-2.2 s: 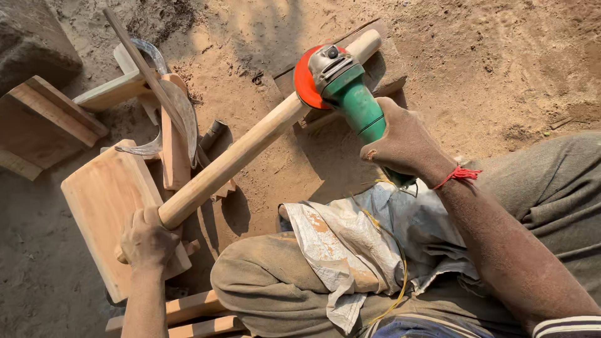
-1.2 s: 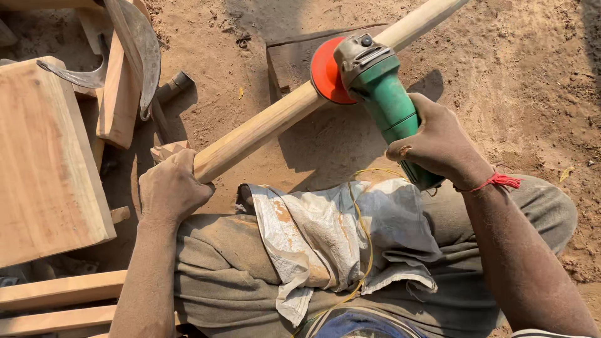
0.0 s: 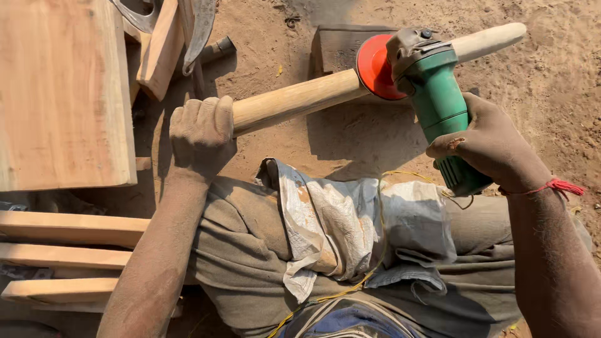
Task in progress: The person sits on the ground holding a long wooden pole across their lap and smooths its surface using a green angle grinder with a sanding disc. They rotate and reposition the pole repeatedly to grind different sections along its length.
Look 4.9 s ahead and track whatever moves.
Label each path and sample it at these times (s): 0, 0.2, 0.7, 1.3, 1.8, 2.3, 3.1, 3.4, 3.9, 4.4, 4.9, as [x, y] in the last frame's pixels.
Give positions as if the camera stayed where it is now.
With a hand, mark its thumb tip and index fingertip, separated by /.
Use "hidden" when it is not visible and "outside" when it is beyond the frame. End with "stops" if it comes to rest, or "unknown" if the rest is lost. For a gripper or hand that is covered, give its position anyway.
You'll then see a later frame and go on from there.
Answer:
long wooden pole: [347, 86] [356, 81] [340, 86] [339, 86] [340, 87] [323, 82] [316, 81] [320, 76] [313, 80] [344, 85] [345, 92]
green angle grinder with orange disc: [434, 99] [359, 115] [516, 81] [351, 141] [497, 72] [364, 116] [448, 73] [346, 141] [464, 68] [518, 100] [387, 127]
left hand: [221, 113]/[224, 102] [227, 115]/[227, 97] [226, 120]/[225, 106] [217, 165]/[218, 139] [211, 176]/[209, 153] [210, 165]/[203, 135] [203, 178]/[192, 147] [203, 174]/[197, 141] [196, 180]/[193, 153] [242, 160]/[233, 136] [266, 184]/[260, 157]
right hand: [436, 147]/[437, 114] [378, 171]/[379, 122] [499, 117]/[506, 99] [368, 189]/[375, 150] [476, 114]/[498, 91] [380, 165]/[385, 127] [438, 114]/[452, 83] [366, 188]/[366, 145] [445, 99]/[463, 74] [489, 137]/[501, 116] [404, 175]/[407, 135]

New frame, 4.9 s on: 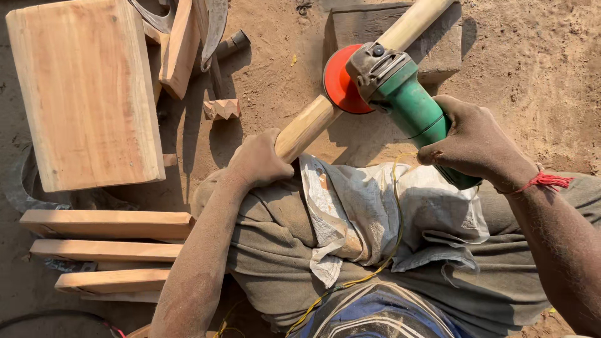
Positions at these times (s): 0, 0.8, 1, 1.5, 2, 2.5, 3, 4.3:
long wooden pole: [362, 73] [262, 48] outside outside outside [332, 56] [324, 82] [310, 116]
green angle grinder with orange disc: [408, 105] [527, 59] [577, 54] [532, 87] [544, 95] [533, 102] [517, 87] [437, 103]
left hand: [288, 173]/[280, 147] [168, 125]/[129, 90] outside outside [318, 5]/outside [252, 98]/[244, 77] [253, 135]/[244, 114] [275, 151]/[257, 137]
right hand: [430, 154]/[431, 113] [506, 113]/[509, 89] [543, 92]/[537, 80] [545, 42]/[518, 42] [588, 40]/[558, 30] [560, 43]/[536, 31] [511, 59]/[491, 50] [445, 158]/[449, 106]

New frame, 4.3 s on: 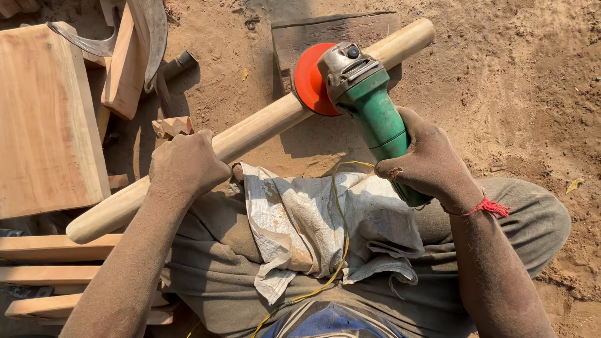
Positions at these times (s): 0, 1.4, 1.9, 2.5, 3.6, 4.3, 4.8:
long wooden pole: [258, 130] [247, 145] [243, 161] [244, 150] [233, 165] [236, 152] [245, 149]
green angle grinder with orange disc: [376, 113] [430, 80] [455, 64] [360, 126] [428, 70] [378, 106] [384, 91]
left hand: [222, 167]/[205, 154] [234, 177]/[220, 154] [226, 195]/[217, 167] [221, 191]/[217, 156] [218, 202]/[220, 159] [220, 187]/[211, 167] [225, 188]/[212, 170]
right hand: [386, 168]/[389, 115] [429, 134]/[436, 88] [446, 111]/[456, 78] [374, 174]/[373, 125] [428, 117]/[443, 74] [388, 154]/[400, 106] [399, 142]/[404, 94]

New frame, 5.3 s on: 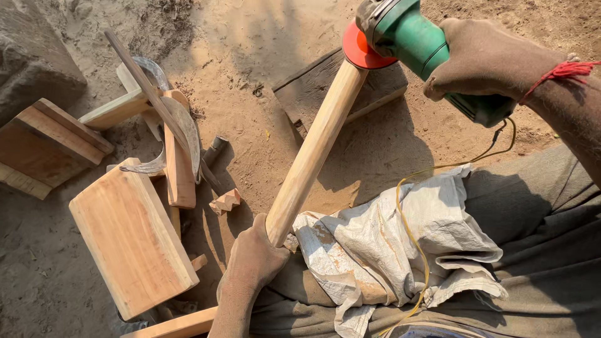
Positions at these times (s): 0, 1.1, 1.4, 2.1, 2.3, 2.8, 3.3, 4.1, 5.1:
long wooden pole: [285, 208] [292, 206] [294, 204] [288, 199] [289, 204] [291, 210] [293, 206] [291, 206] [302, 200]
green angle grinder with orange disc: [421, 49] [405, 80] [386, 128] [378, 145] [398, 112] [404, 89] [444, 15] [441, 22] [462, 15]
left hand: [282, 249]/[266, 222] [296, 245]/[286, 218] [299, 243]/[289, 219] [287, 226]/[267, 217] [282, 223]/[267, 216] [291, 230]/[274, 223] [291, 237]/[274, 224] [286, 243]/[271, 224] [306, 235]/[289, 210]
right hand: [436, 98]/[442, 51] [434, 126]/[420, 73] [428, 169]/[411, 118] [419, 185]/[399, 135] [435, 156]/[422, 106] [435, 134]/[417, 84] [445, 61]/[443, 20] [446, 69]/[444, 32] [465, 59]/[460, 16]

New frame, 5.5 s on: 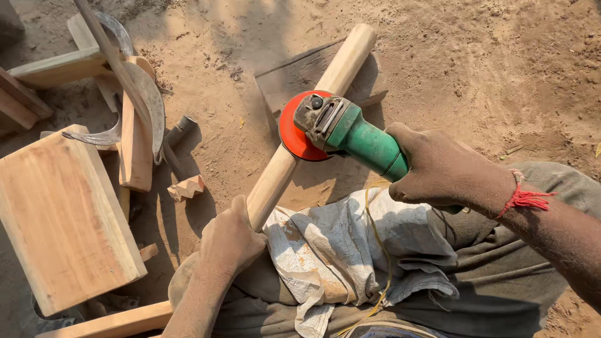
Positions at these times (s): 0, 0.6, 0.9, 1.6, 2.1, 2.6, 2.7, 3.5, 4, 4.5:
long wooden pole: [267, 192] [258, 194] [259, 188] [256, 197] [259, 187] [261, 184] [260, 185] [257, 187] [255, 190] [251, 188]
green angle grinder with orange disc: [366, 146] [370, 117] [365, 122] [344, 173] [430, 84] [359, 147] [383, 106] [366, 132] [367, 111] [390, 81]
left hand: [257, 233]/[240, 215] [257, 234]/[240, 207] [260, 236]/[243, 203] [247, 239]/[229, 223] [249, 241]/[232, 214] [248, 248]/[241, 220] [246, 249]/[240, 221] [241, 242]/[226, 220] [245, 243]/[228, 220] [239, 248]/[227, 219]
right hand: [393, 182]/[391, 142] [392, 164]/[392, 123] [390, 169]/[398, 129] [372, 210]/[373, 169] [402, 98]/[427, 72] [385, 189]/[391, 152] [397, 152]/[410, 113] [391, 177]/[400, 144] [391, 159]/[401, 125] [399, 128]/[413, 102]

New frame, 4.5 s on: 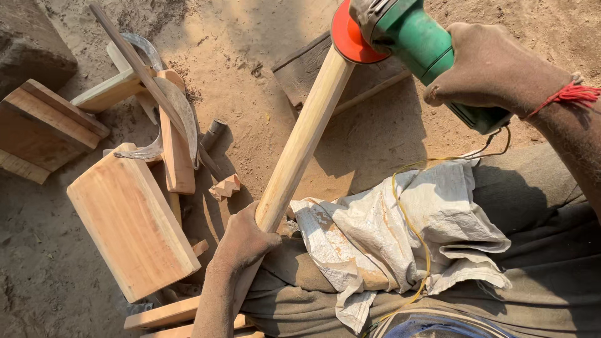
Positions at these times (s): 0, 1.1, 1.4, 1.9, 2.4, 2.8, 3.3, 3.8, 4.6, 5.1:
long wooden pole: [285, 180] [268, 165] [264, 161] [259, 167] [264, 170] [266, 159] [266, 135] [256, 127] [255, 120] [262, 122]
green angle grinder with orange disc: [421, 47] [359, 108] [375, 77] [339, 140] [391, 61] [368, 106] [516, 17] [462, 46] [441, 70] [485, 58]
left hand: [278, 240]/[266, 212] [262, 219]/[242, 197] [261, 209]/[241, 184] [252, 221]/[242, 199] [256, 216]/[247, 196] [256, 220]/[249, 191] [230, 185]/[218, 177] [260, 119]/[255, 115] [278, 127]/[251, 109] [255, 127]/[251, 118]
right hand: [436, 100]/[451, 67] [382, 156]/[384, 118] [383, 123]/[391, 85] [370, 178]/[367, 140] [406, 111]/[412, 71] [393, 149]/[392, 109] [486, 88]/[489, 58] [463, 92]/[462, 69] [447, 111]/[441, 92] [479, 94]/[472, 80]

